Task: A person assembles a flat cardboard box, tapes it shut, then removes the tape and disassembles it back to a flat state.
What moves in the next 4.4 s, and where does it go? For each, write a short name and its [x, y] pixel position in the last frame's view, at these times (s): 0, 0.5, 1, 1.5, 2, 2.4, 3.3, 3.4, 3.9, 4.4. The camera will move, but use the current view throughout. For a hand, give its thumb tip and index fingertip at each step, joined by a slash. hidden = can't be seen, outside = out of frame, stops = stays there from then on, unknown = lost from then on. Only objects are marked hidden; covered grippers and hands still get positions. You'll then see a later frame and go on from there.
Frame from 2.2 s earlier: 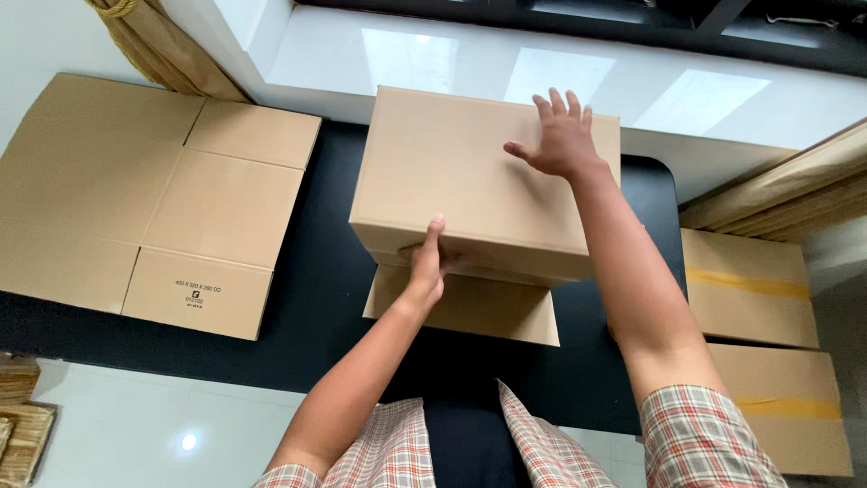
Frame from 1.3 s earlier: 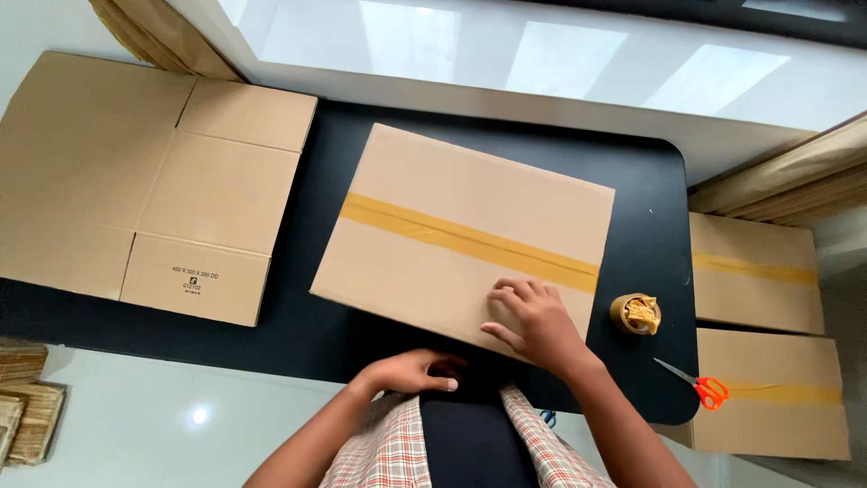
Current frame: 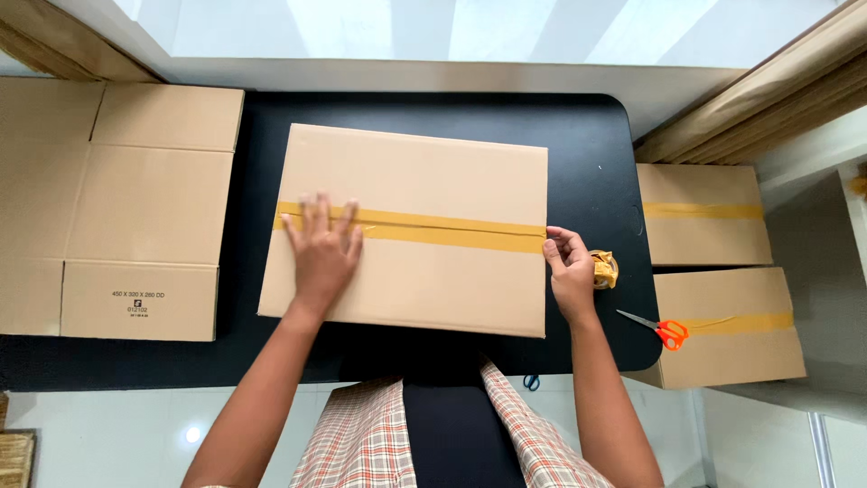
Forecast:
left hand: [361, 232]/[359, 206] [512, 272]/[504, 209] [521, 268]/[520, 206] [525, 267]/[521, 206] [526, 266]/[522, 206] [527, 266]/[521, 208] [426, 233]/[420, 210] [427, 234]/[420, 212] [423, 227]/[414, 225] [416, 224]/[413, 222]
right hand: [546, 242]/[546, 229] [549, 261]/[547, 231] [544, 252]/[545, 246] [548, 258]/[547, 253] [550, 254]/[549, 254] [551, 255]/[552, 259] [497, 247]/[507, 221] [495, 246]/[504, 222] [492, 248]/[502, 233] [504, 224]/[503, 228]

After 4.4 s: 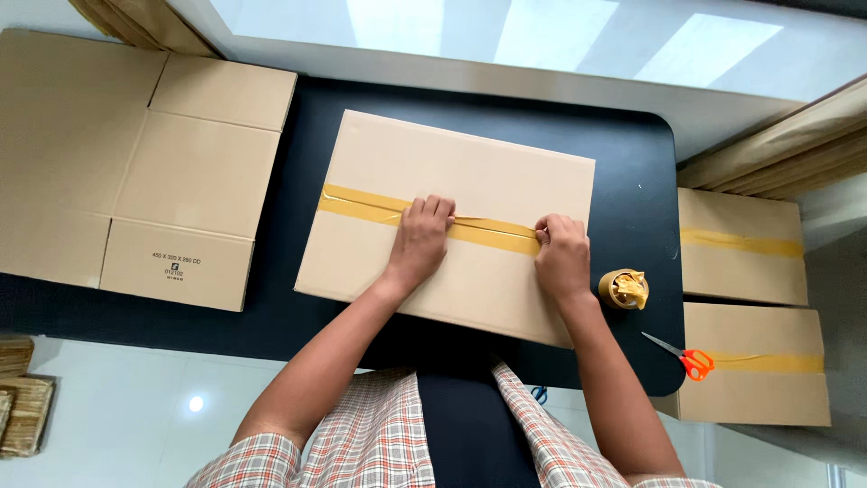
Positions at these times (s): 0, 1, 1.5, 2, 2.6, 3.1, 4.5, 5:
brown cardboard box: [450, 226] [449, 230] [441, 244] [442, 241] [449, 239] [452, 240] [453, 248] [519, 273]
strip of yellow packing tape: [463, 229] [471, 242] [463, 257] [487, 251] [513, 247] [519, 247] [569, 266] [412, 298]
left hand: [453, 218]/[450, 216] [447, 228]/[445, 232] [537, 269]/[532, 235] [565, 249]/[553, 227] [567, 244]/[562, 249] [563, 239]/[560, 242] [414, 254]/[405, 226] [483, 277]/[463, 232]
right hand: [540, 228]/[538, 232] [553, 237]/[547, 248] [545, 245]/[542, 252] [577, 259]/[583, 234] [571, 253]/[566, 238] [560, 239]/[563, 244] [607, 234]/[601, 223] [476, 244]/[472, 246]

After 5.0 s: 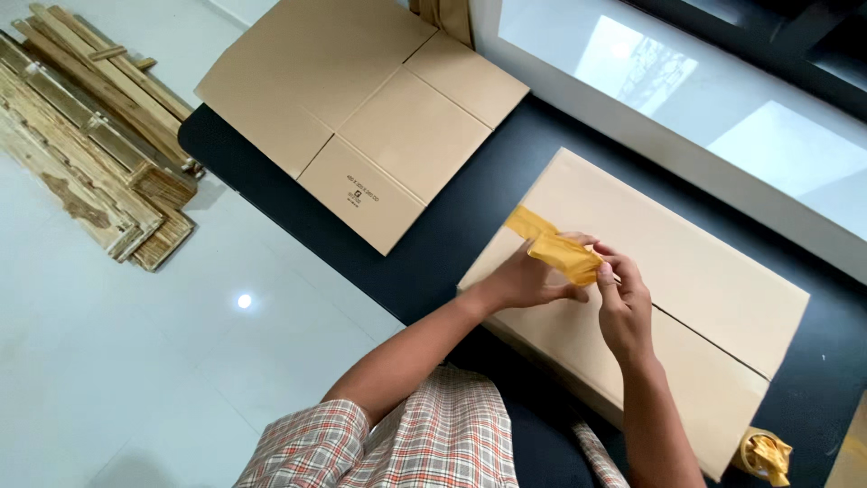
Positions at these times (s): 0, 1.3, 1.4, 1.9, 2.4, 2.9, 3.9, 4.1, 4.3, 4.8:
brown cardboard box: [634, 309] [663, 323] [663, 323] [664, 320] [664, 319] [653, 325] stops
strip of yellow packing tape: [558, 252] [579, 255] [558, 242] [506, 244] [502, 266] [614, 415] [791, 478] [768, 473] hidden hidden
roll of yellow packing tape: [759, 454] [759, 454] [759, 454] [759, 454] [759, 454] [759, 454] [759, 454] [759, 454] outside outside
crumpled wad of yellow tape: [769, 457] [769, 457] [769, 457] [769, 457] [769, 457] [769, 457] [769, 457] [769, 457] outside outside
left hand: [598, 293]/[597, 245] [533, 280]/[581, 242] [523, 282]/[567, 241] [505, 267]/[497, 245] [490, 279]/[506, 257] [613, 412]/[667, 406] [692, 430]/[701, 435] [693, 425]/[702, 432] [700, 426]/[707, 431] [700, 425]/[706, 432]
right hand: [604, 263]/[596, 264] [582, 284]/[595, 260] [564, 276]/[579, 253] [547, 268]/[571, 252] [576, 263]/[583, 248] [616, 391]/[640, 350] [794, 472]/[811, 484] [767, 465]/[771, 475] [771, 471]/[790, 480] [783, 481]/[804, 485]

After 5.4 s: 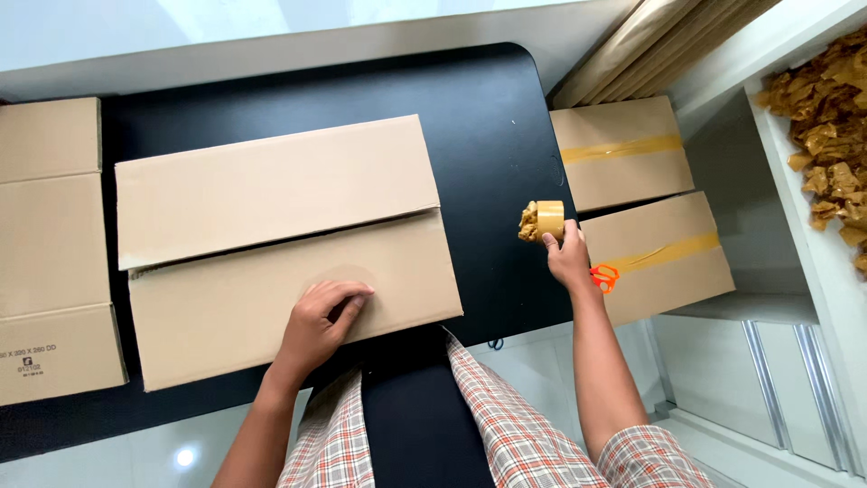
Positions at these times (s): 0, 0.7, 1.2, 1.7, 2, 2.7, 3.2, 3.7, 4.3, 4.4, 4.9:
brown cardboard box: [287, 249] [287, 249] [287, 249] [296, 242] [297, 243] [276, 282] [291, 271] [314, 230] [306, 229] [289, 245] [312, 232]
roll of yellow packing tape: [549, 220] [572, 221] [560, 215] [552, 221] [546, 226] [523, 243] stops
crumpled wad of yellow tape: [528, 222] [523, 247] stops
left hand: [361, 295]/[372, 292] [363, 295]/[372, 292] [340, 287]/[342, 268] [301, 277]/[276, 245] [305, 269]/[266, 240] [275, 441]/[275, 442] [273, 452]/[279, 405] [307, 448]/[291, 344] [289, 406]/[312, 373] [282, 412]/[301, 379] [303, 344]/[308, 302]
right hand: [545, 234]/[557, 229] [563, 229]/[573, 224] [551, 229]/[556, 220] [360, 181]/[356, 170] [285, 221]/[272, 163] [285, 100]/[301, 76] [284, 152]/[304, 80] [333, 114]/[337, 55] [337, 115]/[325, 71] [365, 125]/[317, 117] [371, 198]/[336, 208]

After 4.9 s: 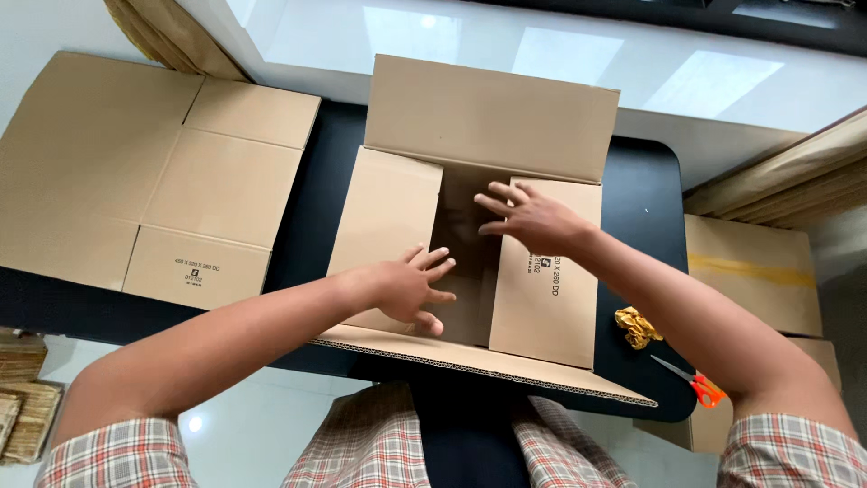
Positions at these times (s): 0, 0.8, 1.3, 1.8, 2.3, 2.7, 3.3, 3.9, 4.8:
brown cardboard box: [471, 244] [467, 244] [465, 245] [472, 244] [474, 243] [492, 243] [455, 223] [472, 207] [459, 202]
left hand: [443, 333]/[446, 302] [237, 265]/[260, 241] [193, 215]/[227, 204] [326, 153]/[344, 171] [354, 233]/[337, 198] [326, 256]/[346, 261] [290, 238]/[304, 232] [317, 227]/[334, 210] [294, 275]/[287, 265]
right hand: [526, 234]/[492, 232] [707, 204]/[687, 202] [747, 155]/[723, 140] [645, 159]/[602, 182] [488, 126]/[481, 83] [356, 237]/[322, 248] [466, 199]/[427, 201] [724, 199]/[653, 196] [367, 91]/[368, 104]

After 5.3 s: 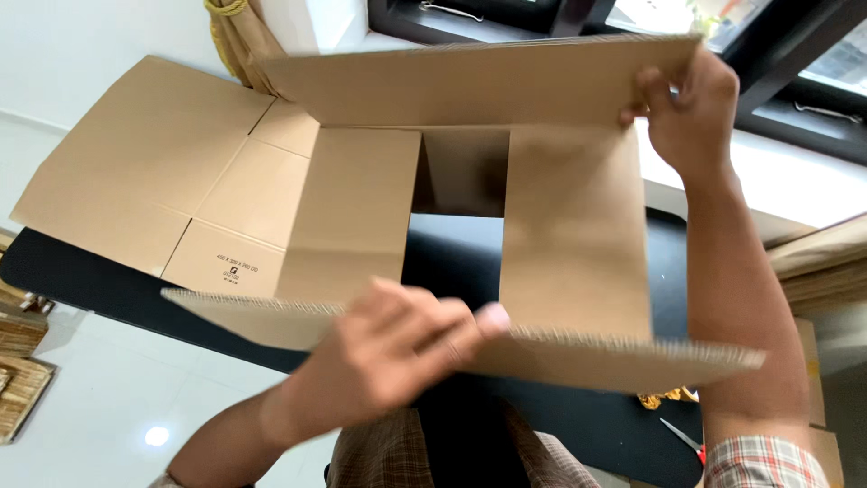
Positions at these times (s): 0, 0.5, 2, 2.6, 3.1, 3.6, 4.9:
brown cardboard box: [467, 224] [494, 269] [511, 251] [499, 226] [487, 234] [470, 212] [376, 282]
left hand: [459, 337]/[493, 314] [445, 427]/[444, 412] [406, 294]/[366, 280] [270, 261]/[260, 228] [236, 237]/[164, 164] [312, 273]/[277, 256] [141, 390]/[145, 375]
right hand: [642, 63]/[653, 78] [695, 140]/[702, 140] [624, 256]/[594, 241] [767, 229]/[754, 199] [734, 240]/[839, 162] [653, 236]/[663, 219] [538, 281]/[538, 294]

